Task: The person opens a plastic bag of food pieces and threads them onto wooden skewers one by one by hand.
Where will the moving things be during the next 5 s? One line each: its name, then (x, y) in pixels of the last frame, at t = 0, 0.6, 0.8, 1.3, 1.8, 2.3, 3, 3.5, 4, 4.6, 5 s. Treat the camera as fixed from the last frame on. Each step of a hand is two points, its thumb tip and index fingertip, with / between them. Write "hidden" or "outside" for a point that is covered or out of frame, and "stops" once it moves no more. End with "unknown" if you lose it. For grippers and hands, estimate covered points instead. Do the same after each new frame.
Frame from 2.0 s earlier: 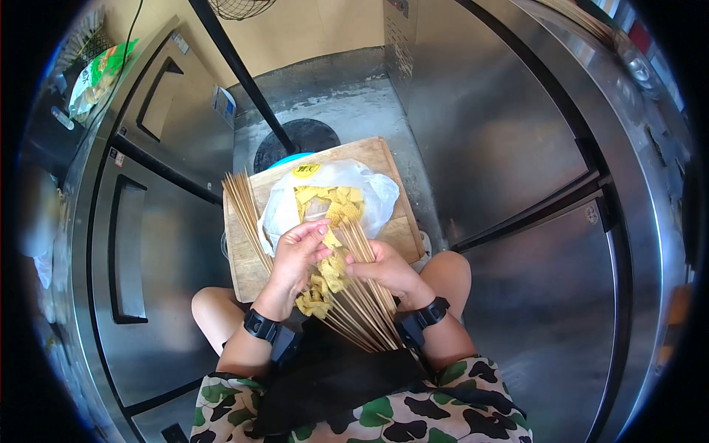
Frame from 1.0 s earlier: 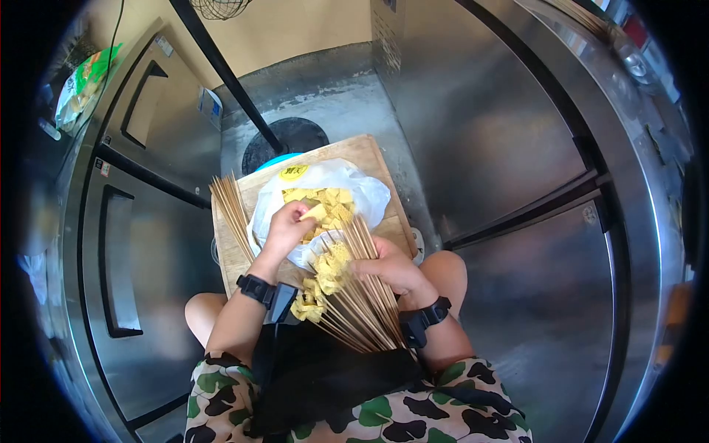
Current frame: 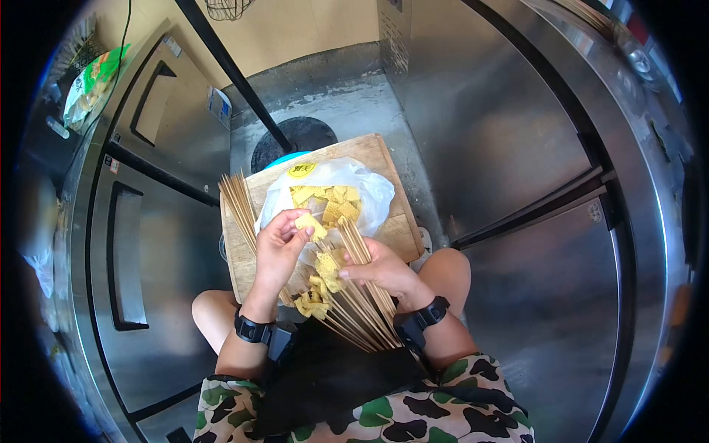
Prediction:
yellow tofu slice: (310, 226) (329, 244) (342, 261) (339, 260) (337, 260) hidden hidden hidden hidden hidden hidden
yellow tofu slice: hidden hidden hidden hidden (317, 205) (311, 221) (328, 243) (332, 244) (343, 257) stops
left hand: (312, 230)/(310, 215) (322, 235)/(329, 230) (338, 249)/(342, 244) (328, 212)/(324, 208) (318, 208)/(316, 204) (308, 221)/(308, 209) (329, 245)/(328, 233) (321, 232)/(325, 230) (337, 245)/(336, 249) (329, 219)/(325, 212) (320, 223)/(317, 212)
right hand: (341, 273)/(344, 254) (344, 273)/(347, 253) (346, 269)/(345, 245) (357, 260)/(350, 252) (351, 258)/(350, 254) (344, 263)/(346, 261) (341, 264)/(343, 261) (342, 263)/(342, 258) (349, 268)/(343, 249) (359, 269)/(353, 253) (357, 266)/(358, 261)

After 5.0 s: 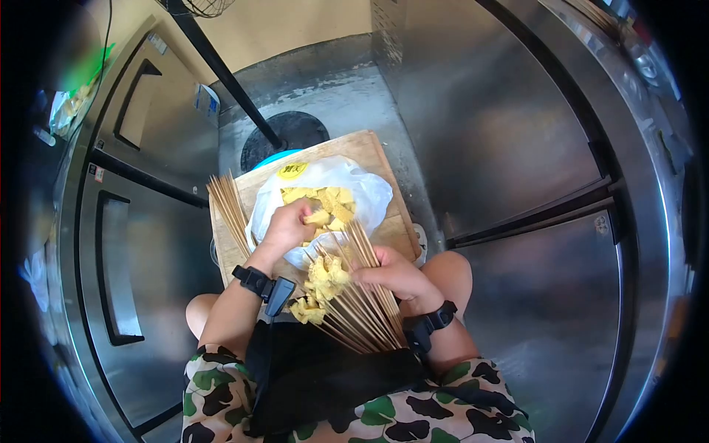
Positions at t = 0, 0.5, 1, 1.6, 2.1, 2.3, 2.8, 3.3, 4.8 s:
fanned bunch of wooden skewers with tofu: (352, 289) (345, 299) (347, 293) (348, 299) (345, 298) stops
yellow tofu slice: (316, 217) (295, 222) (294, 214) (283, 224) (296, 227) (297, 225) (300, 233) (314, 243) hidden
left hand: (313, 226)/(309, 215) (291, 223)/(293, 213) (296, 212)/(294, 208) (284, 226)/(281, 212) (297, 230)/(291, 215) (301, 230)/(292, 215) (308, 241)/(302, 227) (305, 236)/(310, 228) (294, 241)/(292, 231)
right hand: (354, 275)/(354, 270) (342, 273)/(343, 273) (343, 271)/(344, 271) (345, 276)/(345, 270) (342, 282)/(342, 277) (343, 282)/(342, 277) (340, 282)/(341, 276) (339, 280)/(339, 274) (337, 288)/(342, 276)

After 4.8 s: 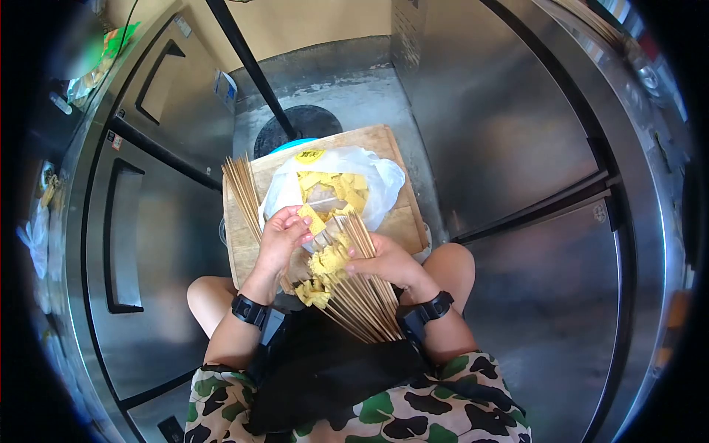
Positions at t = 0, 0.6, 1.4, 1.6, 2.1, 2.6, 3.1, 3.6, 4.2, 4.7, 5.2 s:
yellow tofu slice: (311, 219) (327, 232) (348, 247) (349, 248) hidden hidden hidden hidden hidden hidden hidden
yellow tofu slice: hidden hidden hidden hidden (319, 193) (323, 201) (338, 222) (347, 237) (351, 245) hidden hidden
yellow tofu slice: hidden hidden hidden hidden hidden hidden hidden hidden hidden (310, 201) (321, 211)
left hand: (308, 219)/(307, 210) (326, 231)/(325, 218) (332, 214)/(332, 212) (323, 218)/(325, 209) (314, 201)/(314, 198) (318, 195)/(321, 190) (336, 221)/(338, 212) (338, 224)/(345, 222) (325, 210)/(323, 198) (310, 197)/(308, 192) (323, 209)/(318, 201)
right hand: (348, 266)/(353, 255) (347, 267)/(351, 254) (362, 256)/(354, 239) (365, 251)/(357, 242) (361, 253)/(360, 246) (357, 254)/(357, 248) (355, 253)/(355, 248) (355, 255)/(352, 246) (367, 255)/(358, 244) (358, 254)/(357, 251) (352, 259)/(352, 256)

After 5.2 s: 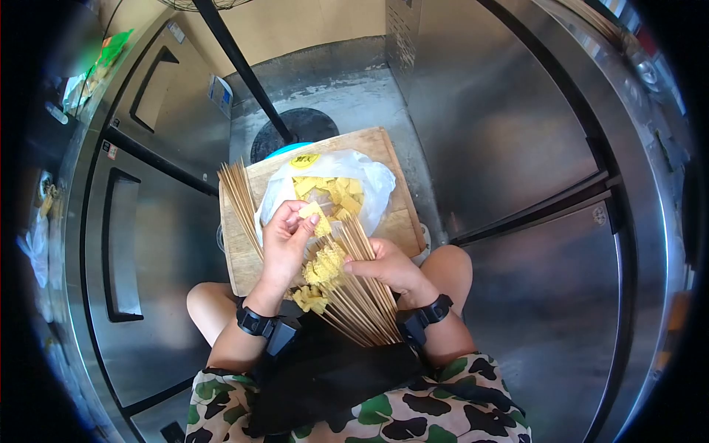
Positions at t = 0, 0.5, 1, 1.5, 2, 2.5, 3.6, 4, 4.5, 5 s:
yellow tofu slice: (315, 218) (326, 228) (344, 258) (337, 260) (334, 261) hidden hidden hidden hidden hidden
yellow tofu slice: hidden hidden hidden hidden hidden hidden (316, 218) (333, 237) (341, 246) (347, 257)
left hand: (316, 216)/(311, 209) (328, 231)/(325, 223) (340, 245)/(339, 247) (309, 219)/(310, 207) (302, 217)/(302, 213) (308, 228)/(306, 220) (321, 228)/(320, 216) (324, 231)/(330, 231) (334, 235)/(338, 233) (345, 243)/(344, 244)
right hand: (348, 266)/(347, 262) (347, 263)/(345, 258) (348, 262)/(343, 252) (354, 258)/(355, 257) (350, 260)/(351, 258) (350, 260)/(352, 258) (347, 264)/(350, 256) (348, 264)/(348, 255) (350, 259)/(349, 251) (354, 271)/(349, 243)

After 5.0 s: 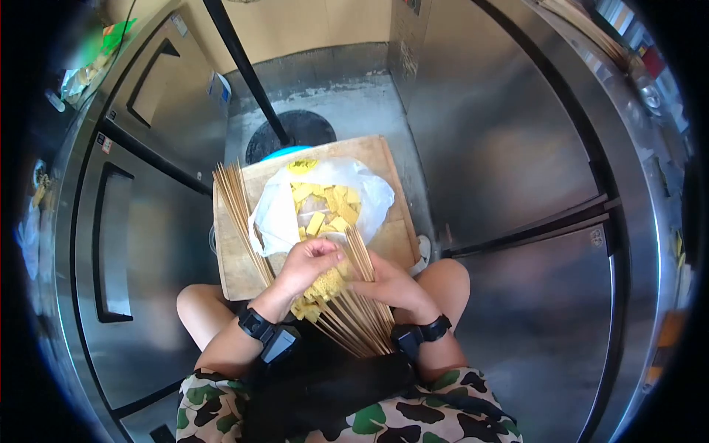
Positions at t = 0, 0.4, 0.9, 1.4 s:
left hand: (343, 254)/(342, 254) (344, 261)/(338, 263) (318, 233)/(319, 228) (319, 227)/(316, 221)
right hand: (351, 282)/(347, 254) (350, 281)/(348, 253) (351, 276)/(348, 271) (352, 278)/(353, 275)

